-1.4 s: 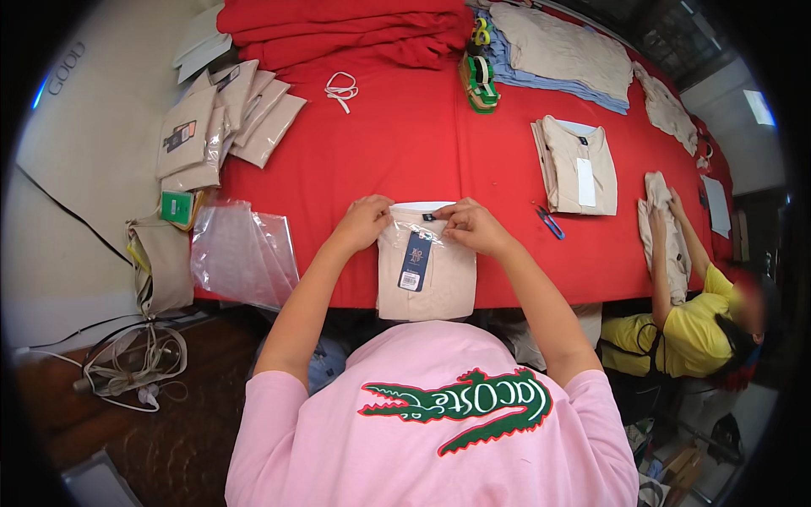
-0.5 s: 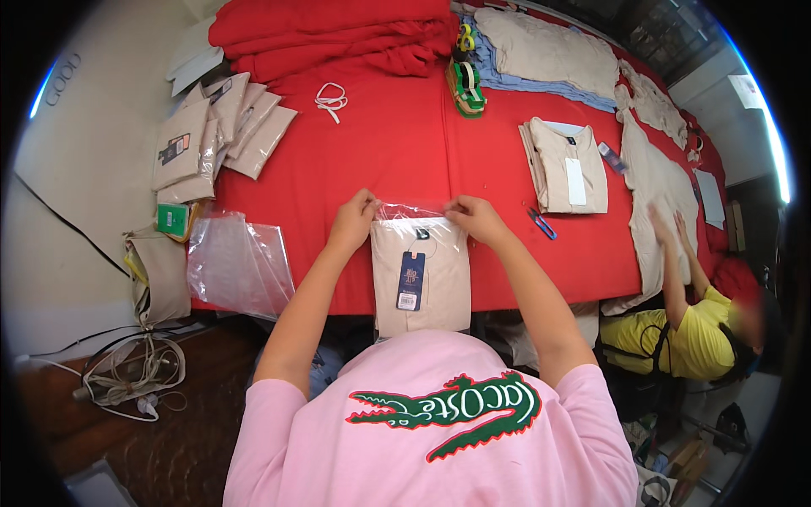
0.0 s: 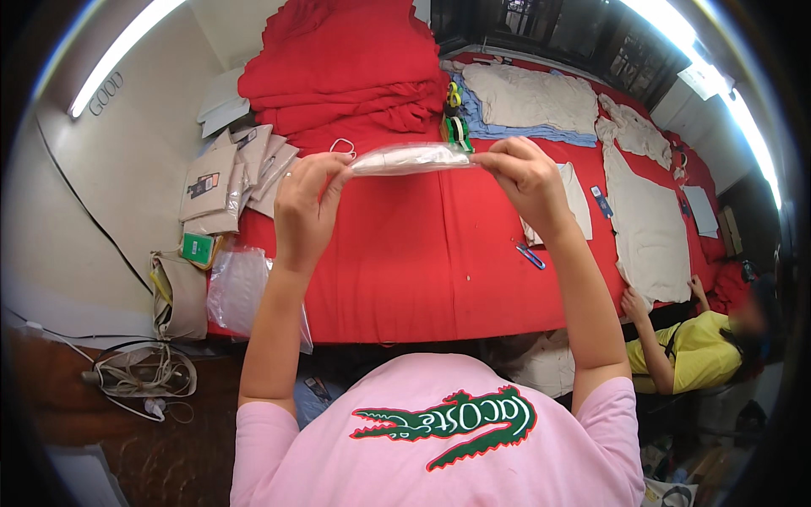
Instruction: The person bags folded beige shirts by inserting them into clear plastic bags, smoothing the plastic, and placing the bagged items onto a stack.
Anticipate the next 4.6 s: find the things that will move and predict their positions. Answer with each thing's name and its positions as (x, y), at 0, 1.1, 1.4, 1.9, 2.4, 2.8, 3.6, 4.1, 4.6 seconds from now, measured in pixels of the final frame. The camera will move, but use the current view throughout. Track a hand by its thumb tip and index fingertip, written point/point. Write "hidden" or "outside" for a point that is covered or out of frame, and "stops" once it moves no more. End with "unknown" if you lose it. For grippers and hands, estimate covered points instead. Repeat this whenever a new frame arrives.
beige shirt in clear plastic bag: (409, 160) (417, 253) (419, 247) (417, 253) (418, 252) (417, 250) (417, 253) (422, 249) (410, 262)
left hand: (350, 175)/(344, 172) (424, 250)/(423, 226) (424, 242)/(424, 219) (388, 347)/(399, 319) (395, 312)/(395, 306) (391, 256)/(386, 266) (426, 248)/(424, 221) (407, 246)/(392, 222) (420, 320)/(412, 278)

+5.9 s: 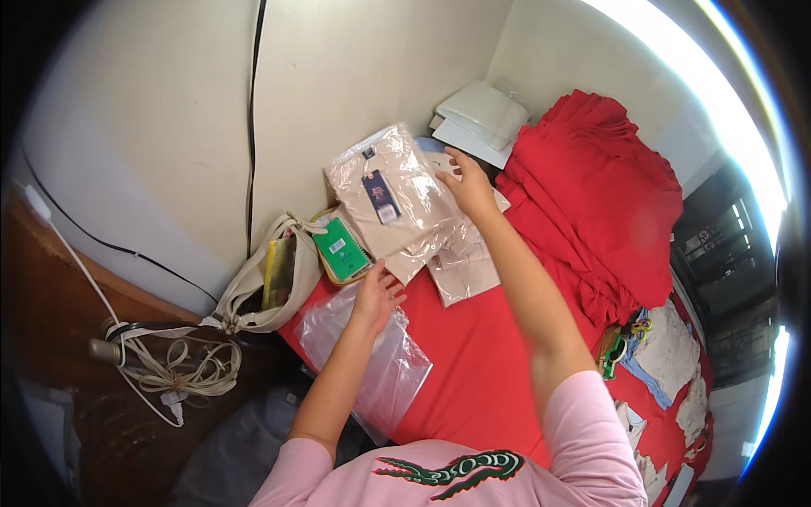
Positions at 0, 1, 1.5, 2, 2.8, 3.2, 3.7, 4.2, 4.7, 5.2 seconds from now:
beige shirt in clear plastic bag: (387, 190) (356, 252) (358, 251) (432, 163) (445, 160) stops
clear plastic bag: hidden (386, 377) (402, 392) (415, 388) (422, 399) (422, 398) (453, 357) (594, 360) outside outside
stack of clear plastic bags: (374, 361) (359, 355) (405, 356) (405, 356) (395, 366) (409, 372) (397, 356) (399, 363) stops
left hand: (377, 260)/(389, 262) (368, 379)/(372, 362) (340, 273)/(347, 268) (441, 173)/(445, 181) (361, 380)/(388, 380) (411, 342)/(425, 337) (387, 332)/(372, 296) (374, 323)/(361, 291) (518, 418)/(520, 414) (578, 439)/(570, 437)
right hand: (434, 180)/(444, 156) (415, 362)/(425, 361) (468, 400)/(471, 390) (443, 418)/(444, 407) (465, 375)/(457, 375) (429, 386)/(430, 364) (492, 305)/(479, 312) (624, 382)/(615, 380) outside outside

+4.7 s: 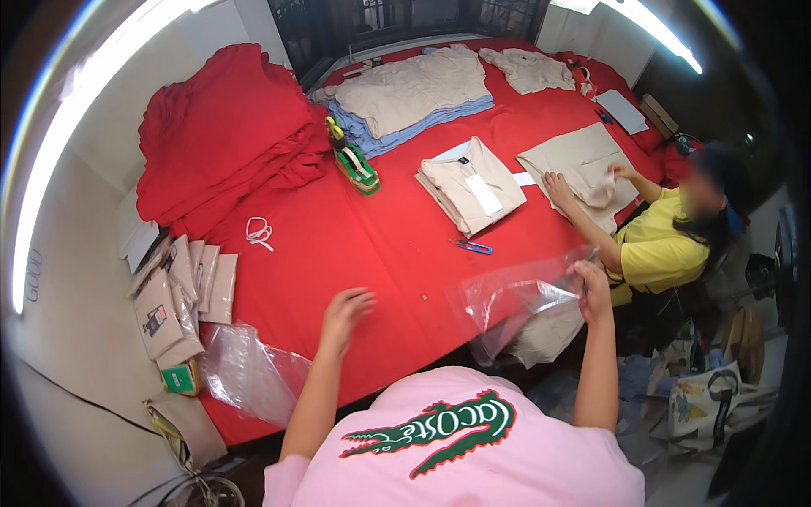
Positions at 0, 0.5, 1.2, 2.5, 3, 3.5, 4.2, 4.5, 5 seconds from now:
folded beige shirt with navy tag: (473, 185) (473, 185) (465, 180) (387, 325) stops
clear plastic bag: (522, 302) (593, 321) (583, 327) (404, 255) (393, 308) (418, 352) (446, 377) (454, 367) (433, 369)
left hand: (352, 298)/(357, 291) (452, 224)/(452, 228) (450, 184)/(438, 187) (404, 340)/(383, 332) (353, 341)/(372, 336) (375, 331)/(371, 316) (413, 362)/(419, 363) (406, 367)/(421, 373) (380, 372)/(378, 371)
right hand: (577, 261)/(571, 270) (616, 307)/(610, 314) (586, 315)/(582, 322) (451, 272)/(437, 276) (411, 383)/(401, 380) (414, 316)/(391, 290) (469, 354)/(470, 349) (474, 331)/(475, 339) (447, 326)/(447, 329)

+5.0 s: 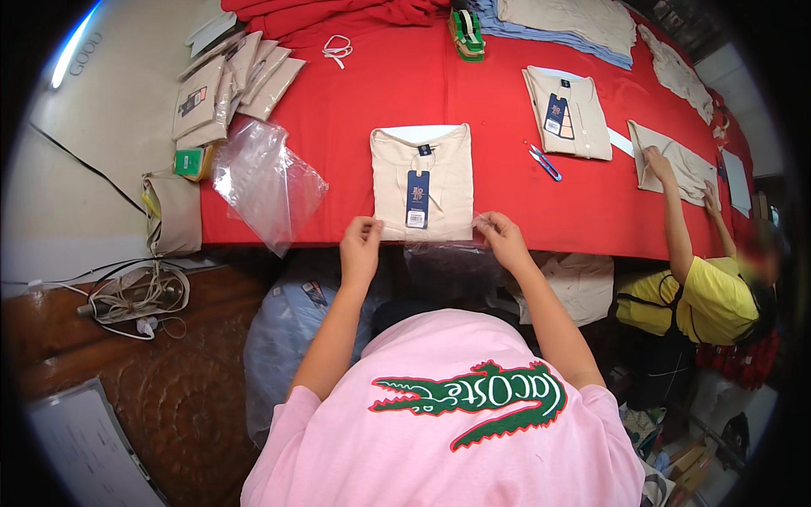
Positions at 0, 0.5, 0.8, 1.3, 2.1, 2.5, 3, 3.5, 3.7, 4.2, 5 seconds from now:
folded beige shirt with navy tag: (422, 183) (422, 183) (420, 185) (416, 188) (416, 188) (416, 188) (416, 188) (416, 188) (416, 188) (420, 182) (415, 197)
clear plastic bag: (437, 257) (432, 250) (433, 249) (452, 257) (451, 278) (450, 248) (422, 254) (420, 249) (419, 249) (411, 250) (422, 253)
left hand: (385, 229)/(384, 229) (390, 222)/(382, 218) (390, 227)/(379, 221) (438, 273)/(437, 252) (418, 292)/(404, 297) (416, 262)/(412, 262) (376, 256)/(374, 255) (369, 232)/(367, 230) (368, 241)/(366, 240) (362, 221)/(360, 222) (370, 239)/(369, 237)
right hand: (476, 223)/(474, 226) (475, 217)/(471, 216) (472, 226)/(468, 225) (475, 259)/(472, 252) (480, 263)/(485, 264) (478, 221)/(480, 221) (455, 226)/(460, 223) (460, 226)/(468, 224) (460, 228)/(468, 227) (456, 235)/(461, 233) (468, 231)/(471, 232)

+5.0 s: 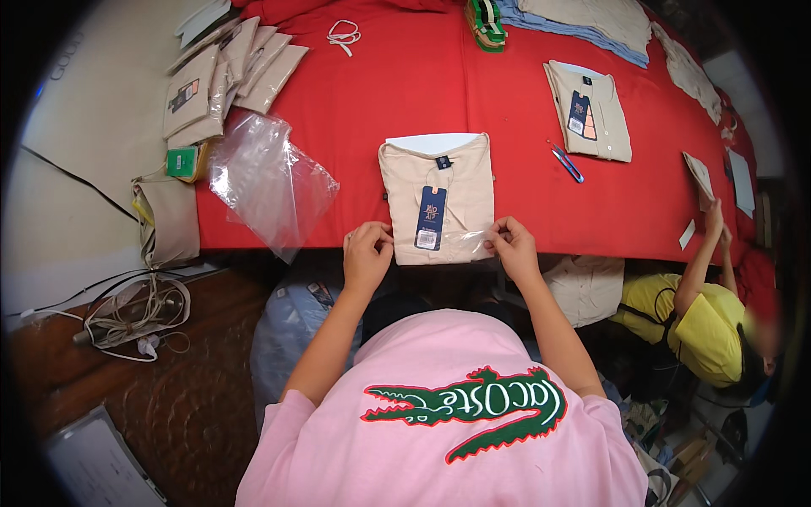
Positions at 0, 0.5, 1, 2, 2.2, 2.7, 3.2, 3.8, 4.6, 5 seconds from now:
folded beige shirt with navy tag: (437, 199) (440, 196) (441, 194) (435, 218) stops
clear plastic bag: (442, 256) (446, 246) (446, 236) (437, 243) (439, 240) (439, 229) (441, 216) (439, 218) (439, 219) (436, 206)
left hand: (387, 242)/(386, 240) (391, 231)/(384, 229) (400, 208)/(395, 205) (388, 208)/(381, 207) (391, 210)/(383, 208) (388, 190)/(386, 188) (387, 159)/(382, 161) (408, 183)/(404, 172) (407, 176)/(402, 172) (396, 153)/(388, 159)
right hand: (489, 233)/(492, 234) (492, 224)/(496, 216) (491, 204)/(495, 202) (404, 171)/(402, 162) (453, 174)/(461, 165) (488, 206)/(490, 199) (483, 164)/(486, 161) (425, 142)/(445, 161) (457, 177)/(462, 168) (465, 148)/(467, 148)

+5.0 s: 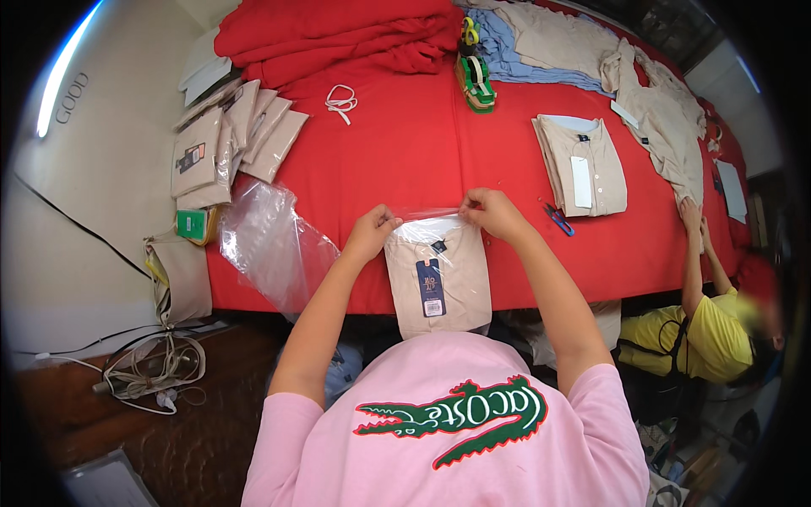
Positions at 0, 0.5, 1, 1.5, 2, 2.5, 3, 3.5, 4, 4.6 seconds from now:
folded beige shirt with navy tag: (438, 275) (433, 122) (441, 186) (441, 186) (440, 181) (437, 189) stops
clear plastic bag: (438, 270) (436, 132) (442, 215) (445, 206) (444, 201) (439, 197) (444, 202) (444, 207) (446, 212) (442, 222)
left hand: (400, 221)/(392, 225) (363, 137)/(353, 136) (406, 302)/(401, 291) (448, 240)/(462, 212) (441, 228)/(437, 222) (435, 224)/(435, 213) (439, 182)/(427, 152) (437, 230)/(441, 187) (416, 288)/(426, 263) (407, 302)/(407, 298)
right hand: (464, 214)/(466, 214) (528, 129)/(519, 116) (485, 312)/(478, 303) (458, 303)/(451, 278) (443, 279)/(437, 250) (415, 255)/(415, 218) (415, 257)/(452, 210) (457, 309)/(443, 287) (461, 290)/(453, 271) (464, 259)/(456, 229)

